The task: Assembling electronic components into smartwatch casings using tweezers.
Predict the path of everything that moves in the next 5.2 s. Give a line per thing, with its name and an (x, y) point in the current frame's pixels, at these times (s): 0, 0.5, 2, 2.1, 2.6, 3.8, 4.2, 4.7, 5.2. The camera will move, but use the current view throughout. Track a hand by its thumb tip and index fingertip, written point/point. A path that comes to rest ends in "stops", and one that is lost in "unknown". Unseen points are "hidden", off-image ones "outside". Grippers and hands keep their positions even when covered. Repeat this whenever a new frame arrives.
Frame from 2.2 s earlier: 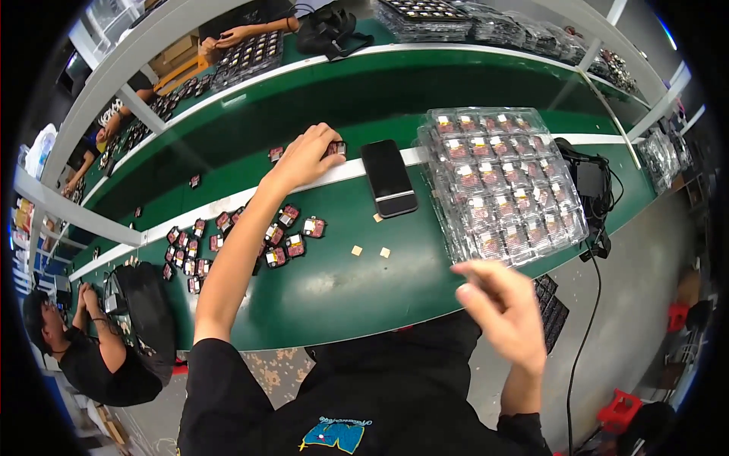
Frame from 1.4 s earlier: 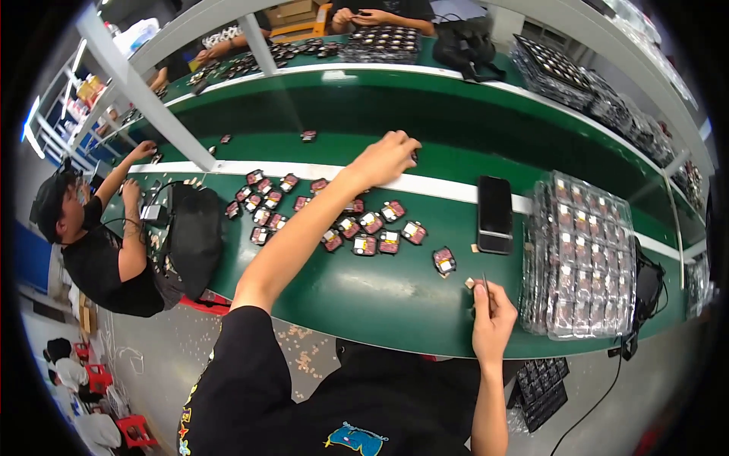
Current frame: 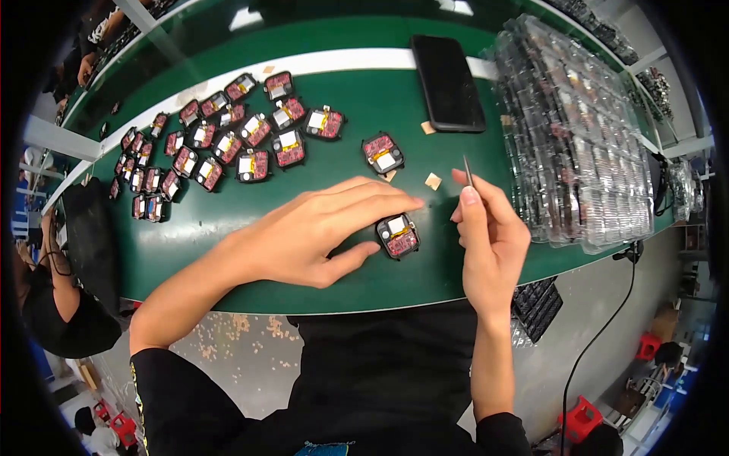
metal tweezers: (469, 182) (454, 195) (411, 228) (410, 228) (431, 239) (444, 234) (439, 225) (428, 221) (449, 227)
black watch casing with red circuit board: (396, 236) (395, 238) (380, 227) (377, 229) (373, 234) (374, 237) (550, 136) (616, 134) (616, 134)
left hand: (370, 255)/(417, 207) (375, 270)/(396, 214) (365, 263)/(370, 205) (364, 265)/(369, 207) (359, 274)/(364, 211) (363, 260)/(380, 214) (518, 176)/(542, 105) (599, 118)/(623, 119) (363, 167)/(398, 120)
right hand: (464, 191)/(455, 176) (451, 207)/(449, 190) (425, 238)/(418, 218) (424, 237)/(417, 218) (428, 245)/(421, 225) (432, 232)/(434, 215) (428, 221)/(427, 208) (417, 218)/(415, 205) (437, 222)/(436, 209)

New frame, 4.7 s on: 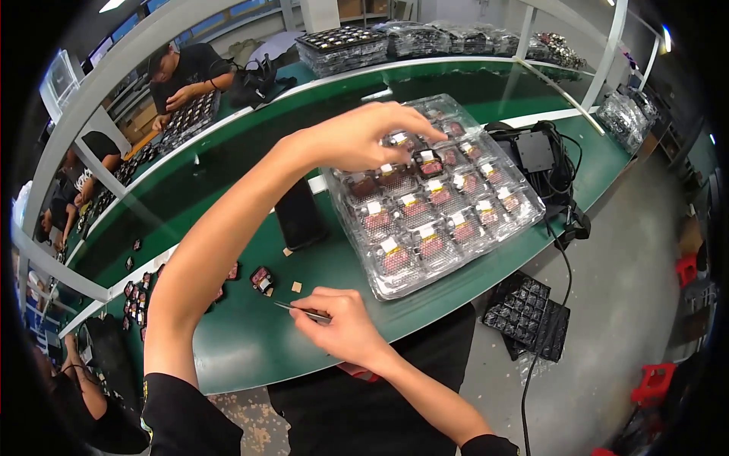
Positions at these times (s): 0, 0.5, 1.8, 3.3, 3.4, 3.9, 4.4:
metal tweezers: (305, 311) (318, 311) (335, 304) (315, 307) (325, 311) stops
black watch casing with red circuit board: (262, 279) (262, 279) (295, 310) (291, 312) stops
left hand: (411, 161)/(440, 140) (256, 289)/(266, 253) (290, 330)/(290, 294) (288, 332)/(286, 296) (285, 335)/(285, 298) stops
right hand: (295, 311)/(293, 304) (309, 310)/(305, 302) (333, 307)/(326, 298) (328, 312)/(312, 299) (329, 314)/(313, 302) (332, 315)/(317, 305) (332, 316)/(318, 306)

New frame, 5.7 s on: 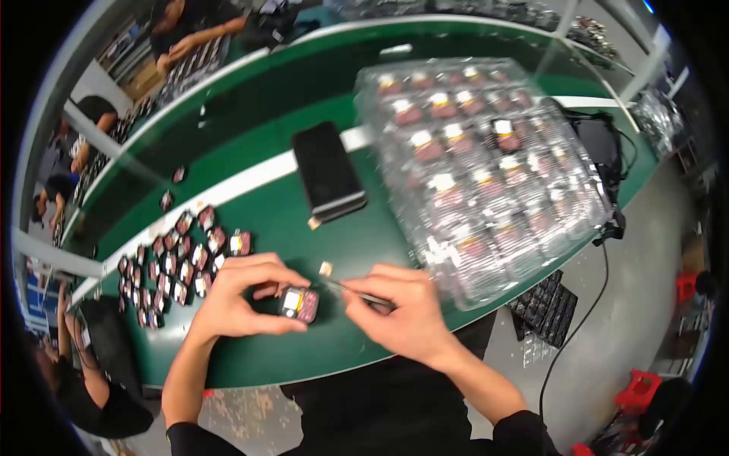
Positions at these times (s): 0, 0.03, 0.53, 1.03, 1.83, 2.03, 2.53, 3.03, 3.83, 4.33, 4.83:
metal tweezers: (362, 295) (363, 293) (353, 288) (360, 290) (363, 290) (367, 289) (373, 279) (375, 278) (374, 296) (373, 295) (353, 291)
black watch casing with red circuit board: (300, 304) (302, 302) (459, 135) (478, 143) stops
black watch casing with red circuit board: (179, 174) (179, 174) (179, 174) hidden hidden hidden (288, 283) (298, 282) (296, 299) stops
black watch casing with red circuit board: (166, 201) (166, 201) (166, 201) (186, 182) (210, 162) (215, 173) (207, 196) stops
left hand: (307, 320)/(310, 278) (307, 324)/(310, 280) (456, 163)/(468, 119) (231, 139)/(223, 127) (220, 163)/(204, 164) (221, 175)/(208, 174) (300, 292)/(296, 255) (323, 300)/(305, 252) (318, 322)/(318, 279) stops
right hand: (354, 288)/(350, 276) (351, 291)/(346, 280) (345, 288)/(341, 278) (352, 291)/(348, 279) (354, 290)/(352, 279) (356, 290)/(354, 277) (362, 277)/(361, 265) (363, 277)/(362, 265) (371, 296)/(364, 288) (372, 297)/(362, 286) (365, 294)/(348, 281)

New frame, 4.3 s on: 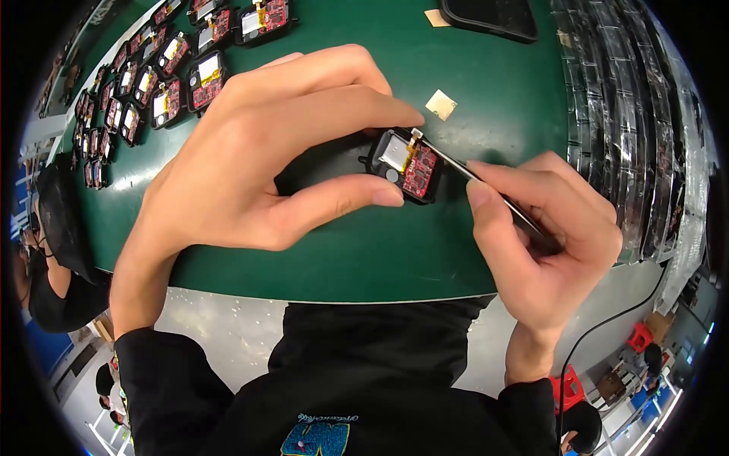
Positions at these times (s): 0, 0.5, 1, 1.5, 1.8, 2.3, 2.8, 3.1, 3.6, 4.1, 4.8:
metal tweezers: (490, 192) (461, 173) (479, 193) (477, 195) (480, 197) (478, 197) (428, 169) (430, 169) (436, 172) (460, 160) (446, 172)
black watch casing with red circuit board: (406, 164) (403, 161) (391, 171) (393, 173) (391, 173) (391, 169) (393, 170) (393, 169) (392, 171) (384, 161) (601, 40)
left hand: (376, 206)/(410, 119) (374, 201)/(402, 119) (360, 212)/(397, 125) (362, 215)/(397, 130) (356, 214)/(385, 133) (357, 205)/(396, 129) (362, 198)/(400, 130) (361, 192)/(398, 129) (360, 194)/(401, 134) (355, 194)/(393, 127) (552, 138)/outside
right hand: (483, 193)/(479, 169) (472, 184)/(468, 153) (472, 192)/(465, 163) (470, 194)/(463, 167) (471, 197)/(465, 169) (464, 193)/(462, 167) (456, 203)/(456, 181) (455, 200)/(456, 182) (455, 196)/(458, 182) (475, 188)/(484, 164) (440, 177)/(445, 146)

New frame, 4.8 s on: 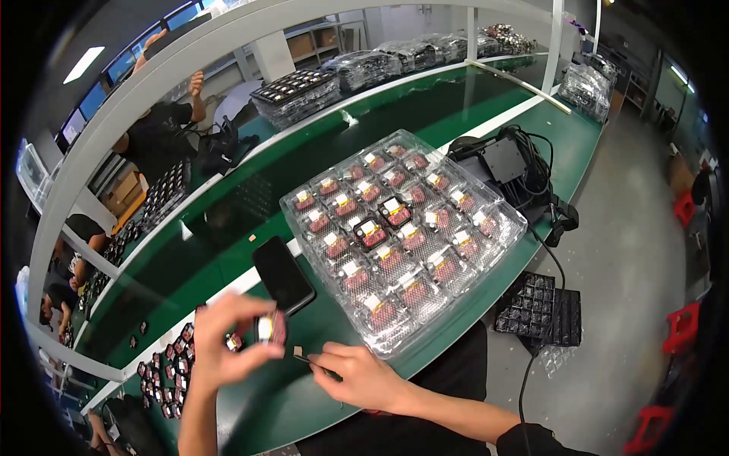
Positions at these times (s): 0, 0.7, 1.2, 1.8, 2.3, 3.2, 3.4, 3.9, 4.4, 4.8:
metal tweezers: (318, 366) (323, 363) (332, 359) (335, 356) (336, 356) (332, 358) (332, 358) (331, 357) (336, 358) (331, 361)
black watch casing with red circuit board: (270, 329) (427, 193) stops
black watch casing with red circuit board: hidden hidden (177, 313) (177, 313) (177, 313) (189, 296) (193, 301) (255, 366) (275, 368) (282, 372)
black watch casing with red circuit board: hidden hidden (140, 334) (150, 333) (159, 332) hidden hidden (174, 326) stops
left hand: (293, 347)/(271, 305) (345, 211)/(352, 183) (180, 305)/(173, 300) (160, 314)/(162, 312) (163, 323)/(159, 325) (218, 290)/(208, 273) (220, 295)/(213, 274) (290, 384)/(287, 343) (296, 387)/(289, 353) (301, 390)/(293, 357)
right hand: (316, 369)/(311, 358) (318, 367)/(313, 357) (328, 361)/(323, 352) (330, 357)/(325, 348) (331, 359)/(327, 349) (326, 359)/(322, 350) (326, 360)/(322, 350) (327, 358)/(322, 348) (334, 361)/(326, 349) (326, 362)/(321, 357)

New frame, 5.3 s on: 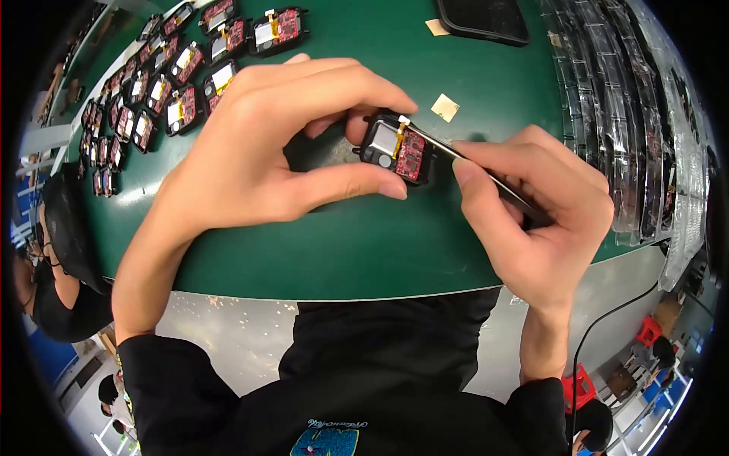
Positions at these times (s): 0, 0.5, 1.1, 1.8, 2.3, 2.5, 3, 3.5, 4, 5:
metal tweezers: (478, 174) (443, 156) (473, 181) (474, 183) (474, 186) (472, 192) (483, 186) (471, 179) (450, 158) (475, 178)
black watch casing with red circuit board: (395, 148) (389, 155) (384, 165) (387, 164) (386, 167) (385, 167) (380, 165) (357, 164) hidden hidden
black watch casing with red circuit board: (277, 30) (277, 30) (277, 30) (277, 30) (277, 30) (277, 30) (277, 30) (277, 30) (282, 34) (292, 43)
left hand: (377, 197)/(403, 115) (371, 208)/(389, 120) (363, 221)/(390, 126) (367, 218)/(395, 128) (372, 217)/(391, 137) (371, 217)/(390, 138) (361, 210)/(384, 134) (354, 198)/(365, 127) unknown
right hand: (472, 172)/(467, 149) (465, 174)/(459, 143) (469, 187)/(456, 160) (470, 184)/(460, 162) (467, 184)/(458, 162) (462, 190)/(452, 165) (469, 182)/(464, 157) (453, 170)/(456, 144) (440, 160)/(438, 133) (453, 173)/(456, 147)

